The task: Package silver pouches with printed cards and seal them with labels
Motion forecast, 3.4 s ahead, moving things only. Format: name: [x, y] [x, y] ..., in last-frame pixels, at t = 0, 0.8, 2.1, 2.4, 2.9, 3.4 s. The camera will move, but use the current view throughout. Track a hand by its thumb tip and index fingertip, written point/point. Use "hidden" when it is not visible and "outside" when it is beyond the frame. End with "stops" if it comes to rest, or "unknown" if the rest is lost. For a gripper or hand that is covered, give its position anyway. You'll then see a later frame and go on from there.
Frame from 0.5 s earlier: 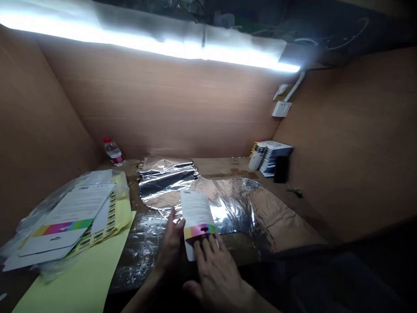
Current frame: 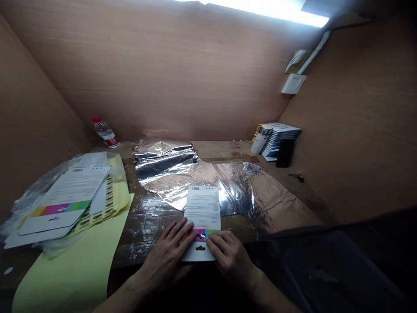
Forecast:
white printed card sleeve with colorful stripe: [202, 219] [202, 212] [191, 213] stops
yellow label backing sheet: [75, 265] [75, 265] [119, 239] [121, 238] [117, 239] [117, 236]
left hand: [192, 266]/[199, 235] [194, 229]/[193, 235] [112, 233]/[120, 217] [115, 233]/[121, 215] [114, 233]/[121, 215] [175, 241]/[186, 226]
right hand: [212, 251]/[204, 242] [212, 227]/[214, 226] [148, 220]/[135, 220] [145, 219]/[134, 224] [133, 216]/[135, 218] [203, 223]/[208, 223]

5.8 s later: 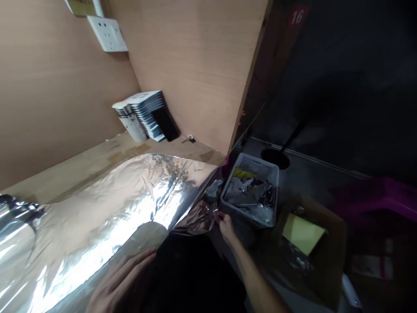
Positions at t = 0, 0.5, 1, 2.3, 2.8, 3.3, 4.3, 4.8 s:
silver foil pouch: [160, 187] [155, 193] [154, 189] [178, 219] [168, 210] [160, 178] [162, 172] [107, 175]
left hand: [151, 279]/[163, 254] [174, 236]/[171, 210] [159, 198]/[155, 181] [192, 245]/[184, 262] [186, 243]/[182, 255] [104, 144]/[105, 142] [184, 198]/[178, 177] unknown
right hand: [213, 212]/[212, 218] [220, 220]/[220, 224] [216, 190]/[217, 193] [222, 234]/[221, 233] [188, 260]/[190, 252] [177, 157]/[182, 159] [207, 159]/[210, 167] [141, 129]/[140, 114]

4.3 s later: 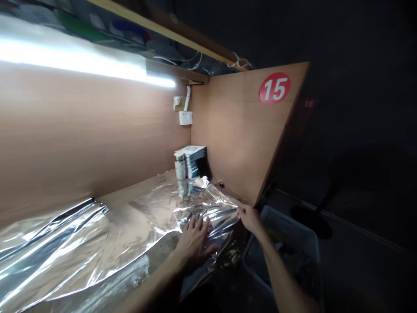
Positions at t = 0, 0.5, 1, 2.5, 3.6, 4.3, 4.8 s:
silver foil pouch: [199, 211] [168, 206] [154, 224] [168, 227] [173, 235] [179, 244] [153, 283]
right hand: [238, 207]/[239, 215] [201, 177]/[201, 167] [155, 217]/[158, 204] unknown

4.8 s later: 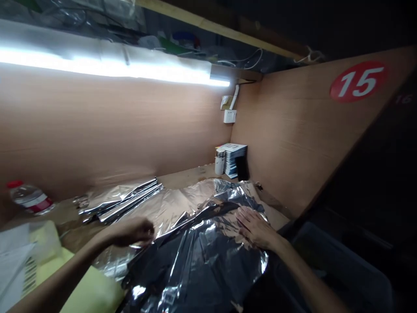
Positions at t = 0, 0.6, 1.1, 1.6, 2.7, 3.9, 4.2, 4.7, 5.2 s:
silver foil pouch: [199, 252] [201, 258] [202, 257] [218, 267] [226, 212] [216, 234] [216, 251] [218, 244] [215, 221]
left hand: [158, 234]/[152, 236] [180, 220]/[183, 216] outside/[158, 297] unknown
right hand: [241, 229]/[236, 215] [243, 225]/[236, 212] [237, 231]/[234, 210] [236, 309]/[225, 294] [257, 224]/[256, 235] [222, 310]/[225, 310] [221, 242]/[219, 220] [245, 282]/[228, 260] [228, 221]/[232, 226]

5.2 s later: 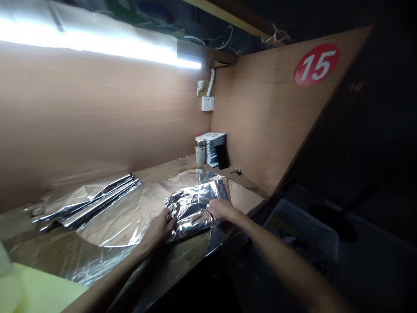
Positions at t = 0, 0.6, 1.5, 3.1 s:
silver foil pouch: [195, 209] [190, 218] [200, 203] [153, 264]
left hand: [177, 214]/[174, 214] [161, 238]/[170, 231] [187, 211]/[187, 198] [143, 252]/[147, 240]
right hand: [208, 207]/[212, 211] [216, 229]/[212, 229] [191, 210]/[193, 194] unknown

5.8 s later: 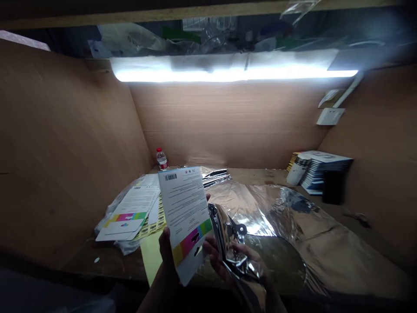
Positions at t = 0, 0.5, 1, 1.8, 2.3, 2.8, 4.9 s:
silver foil pouch: [231, 252] [230, 246] [230, 252] [228, 275] [206, 251] [202, 255] hidden
white printed card sleeve with colorful stripe: [186, 220] [192, 224] [181, 215] [195, 217] [187, 211] [195, 213] [238, 243]
left hand: [165, 227]/[202, 217] [186, 246]/[202, 231] [169, 224]/[187, 201] [192, 235]/[200, 200] [177, 215]/[200, 201] [183, 216]/[208, 206] [220, 210]/[217, 198]
right hand: [239, 246]/[222, 240] [242, 251]/[233, 239] [246, 265]/[230, 250] [232, 257]/[232, 253] [214, 274]/[226, 221] [214, 254]/[207, 238] [218, 293]/[225, 256]

